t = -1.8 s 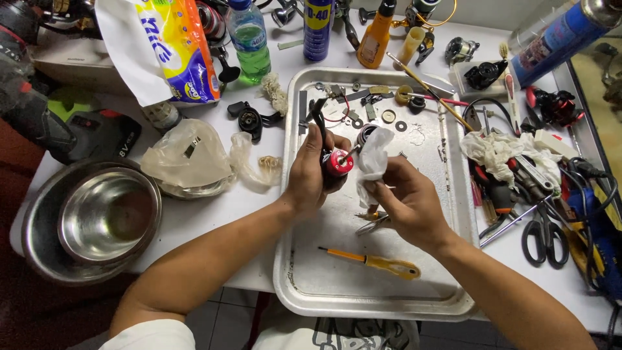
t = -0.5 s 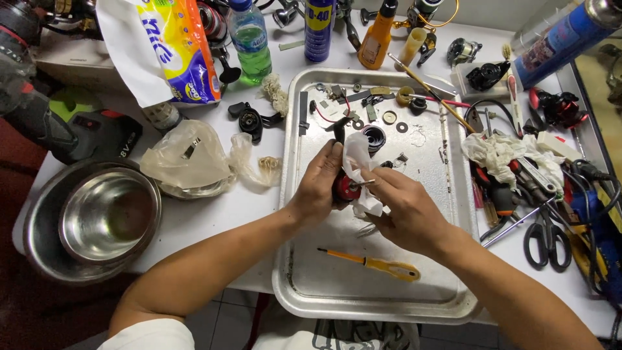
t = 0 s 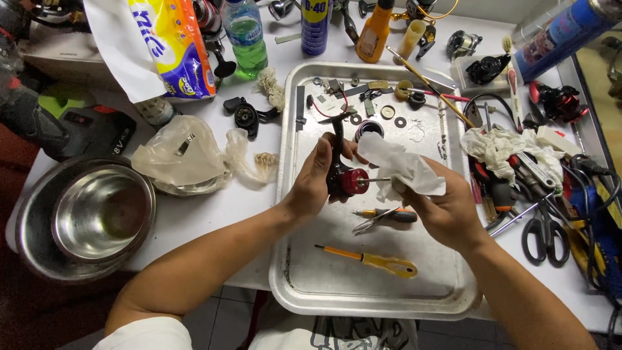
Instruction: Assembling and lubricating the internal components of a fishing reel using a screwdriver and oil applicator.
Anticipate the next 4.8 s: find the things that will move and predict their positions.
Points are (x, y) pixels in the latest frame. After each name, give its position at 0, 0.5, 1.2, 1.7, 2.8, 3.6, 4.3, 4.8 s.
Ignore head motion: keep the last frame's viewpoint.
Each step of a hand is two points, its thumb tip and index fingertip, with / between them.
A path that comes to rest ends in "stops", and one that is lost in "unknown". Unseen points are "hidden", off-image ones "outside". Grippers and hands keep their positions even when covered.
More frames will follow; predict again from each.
black and red fishing reel body: (343, 181) (344, 184) (339, 187) (334, 181) (329, 202) (321, 207) (337, 183) (350, 217)
white tissue: (400, 167) (376, 178) (369, 181) (371, 155) (384, 180) (361, 189) (379, 178) (374, 175)
left hand: (320, 141)/(348, 157) (331, 161)/(358, 161) (332, 147)/(364, 154) (351, 170)/(348, 132) (323, 156)/(355, 115) (309, 156)/(353, 112) (318, 146)/(354, 122) (350, 180)/(376, 147)
right hand: (399, 183)/(393, 176) (351, 200)/(352, 177) (345, 194)/(347, 177) (347, 163)/(353, 167) (390, 208)/(369, 198) (352, 221)/(350, 194) (357, 201)/(359, 177) (377, 170)/(376, 164)

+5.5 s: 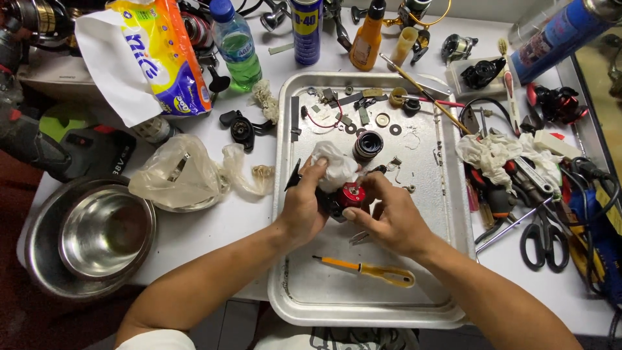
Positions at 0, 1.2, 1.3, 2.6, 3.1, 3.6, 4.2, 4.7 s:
black and red fishing reel body: (340, 198) (399, 168) (398, 169) (368, 201) (368, 203) (369, 203) (373, 184) (376, 178)
white tissue: (333, 165) (333, 173) (334, 175) (364, 187) (361, 184) (358, 186) (352, 168) (356, 196)
left hand: (331, 162)/(345, 151) (327, 180)/(350, 165) (338, 181)/(354, 166) (355, 217)/(363, 161) (359, 206)/(362, 152) (356, 202)/(355, 150) (337, 164)/(334, 141) (354, 176)/(356, 172)
right hand: (345, 212)/(356, 190) (419, 153)/(405, 156) (417, 153)/(402, 157) (386, 186)/(366, 180) (385, 187)/(365, 179) (385, 184)/(364, 181) (376, 184)/(379, 173) (378, 184)/(382, 171)

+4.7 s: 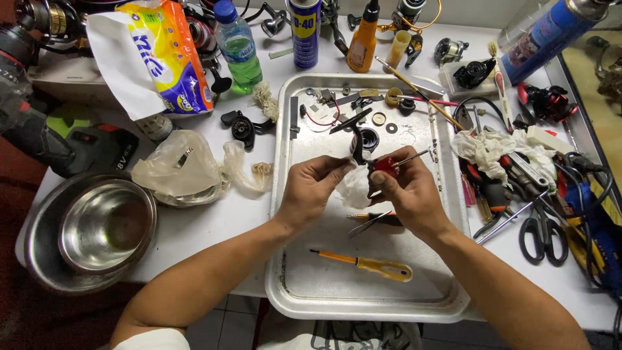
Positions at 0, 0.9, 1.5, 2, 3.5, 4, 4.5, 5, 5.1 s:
black and red fishing reel body: (373, 168) (374, 159) (351, 195) (369, 194) (368, 184) (374, 171) (370, 167) (368, 176) (365, 179)
white tissue: (354, 185) (357, 192) (333, 182) (351, 205) (346, 190) (358, 198) (371, 207) (347, 168) (346, 170)
left hand: (351, 165)/(354, 161) (358, 168)/(357, 162) (333, 156)/(333, 149) (352, 191)/(360, 167) (353, 176)/(353, 162) (356, 180)/(357, 168) (364, 187)/(365, 182) (352, 170)/(343, 169) (353, 171)/(345, 168)
right hand: (376, 173)/(380, 162) (389, 160)/(389, 155) (357, 201)/(351, 193) (381, 195)/(369, 188) (357, 199)/(375, 170) (383, 174)/(382, 166) (386, 169)/(385, 164) (389, 164)/(365, 157) (387, 167)/(363, 161)

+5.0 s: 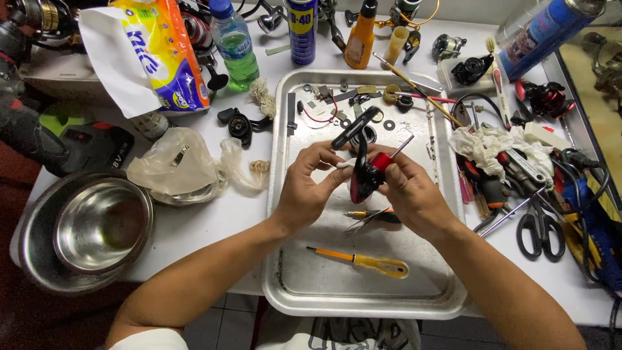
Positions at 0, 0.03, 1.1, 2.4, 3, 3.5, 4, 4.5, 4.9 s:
black and red fishing reel body: (366, 174) (363, 177) (339, 157) (349, 173) (350, 173) (351, 178) (352, 178) (353, 179) (351, 169)
white tissue: (345, 166) (344, 167) (376, 169) (364, 177) (376, 191) (372, 180) (379, 181) (383, 183) (395, 163)
left hand: (350, 168)/(341, 167) (351, 168)/(343, 166) (324, 148)/(334, 156) (348, 168)/(347, 160) (343, 163)/(347, 164) (342, 167)/(344, 170) (343, 166)/(350, 170) (344, 169)/(349, 165) (338, 153)/(348, 149)
right hand: (387, 162)/(363, 155) (385, 165)/(361, 158) (384, 172)/(386, 152) (370, 183)/(363, 180) (372, 184)/(366, 181) (375, 178)/(365, 173) (381, 178)/(371, 172) (383, 180)/(378, 173) (389, 162)/(392, 149)

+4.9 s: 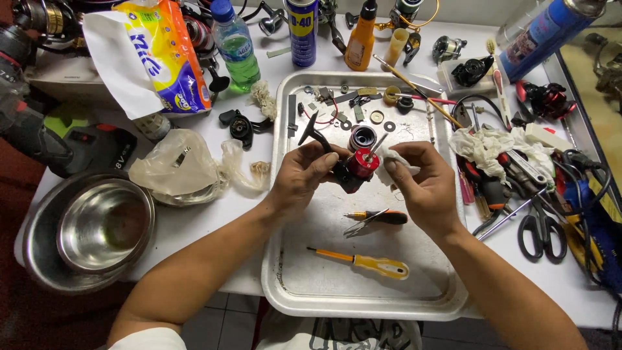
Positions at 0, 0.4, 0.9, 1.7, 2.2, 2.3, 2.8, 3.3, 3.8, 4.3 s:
black and red fishing reel body: (351, 170) (339, 187) (339, 195) (328, 180) (326, 177) (325, 175) (329, 181) (315, 181) (321, 183) (333, 188)
white tissue: (395, 163) (371, 184) (358, 193) (342, 195) (339, 192) (335, 200) (343, 199) (358, 194) (345, 199) (353, 184)
left hand: (338, 154)/(348, 150) (335, 154)/(352, 152) (332, 155)/(346, 167) (317, 142)/(333, 157) (316, 140)/(326, 157) (313, 140)/(321, 157) (323, 150)/(326, 163) (313, 142)/(324, 153) (317, 143)/(332, 146) (332, 153)/(358, 139)
right hand: (389, 163)/(392, 150) (369, 184)/(367, 171) (345, 210)/(343, 179) (351, 202)/(332, 197) (350, 201)/(334, 191) (349, 204)/(330, 199) (348, 206)/(329, 203) (354, 203)/(347, 187) (347, 211)/(337, 186) (365, 197)/(348, 180)

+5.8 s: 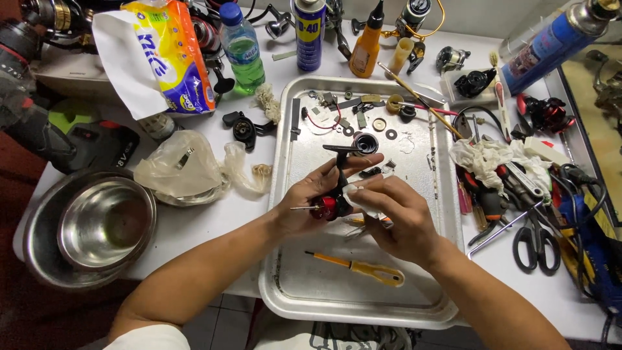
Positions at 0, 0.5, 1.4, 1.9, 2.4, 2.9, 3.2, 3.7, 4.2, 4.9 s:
black and red fishing reel body: (335, 201) (338, 201) (328, 187) (333, 199) (332, 198) (351, 185) (354, 197) (353, 192) (344, 180) (350, 198)
white tissue: (355, 193) (357, 190) (346, 198) (352, 193) (369, 185) (386, 178) (391, 194) (389, 186) (385, 189) (383, 195)
left hand: (336, 165)/(364, 157) (336, 166)/(364, 156) (315, 146)/(339, 169) (316, 148)/(344, 175) (321, 163)/(337, 174) (357, 189)/(358, 148) (358, 195)/(368, 161) (352, 189)/(358, 155) (354, 190)/(338, 169) (348, 189)/(354, 159)
right hand: (363, 205)/(346, 191) (357, 206)/(351, 181) (358, 209)/(334, 196) (364, 204)/(344, 190) (342, 222)/(339, 181) (359, 204)/(367, 173) (361, 217)/(364, 187) (361, 208)/(368, 183) (366, 189)/(370, 185) (367, 207)/(368, 172)

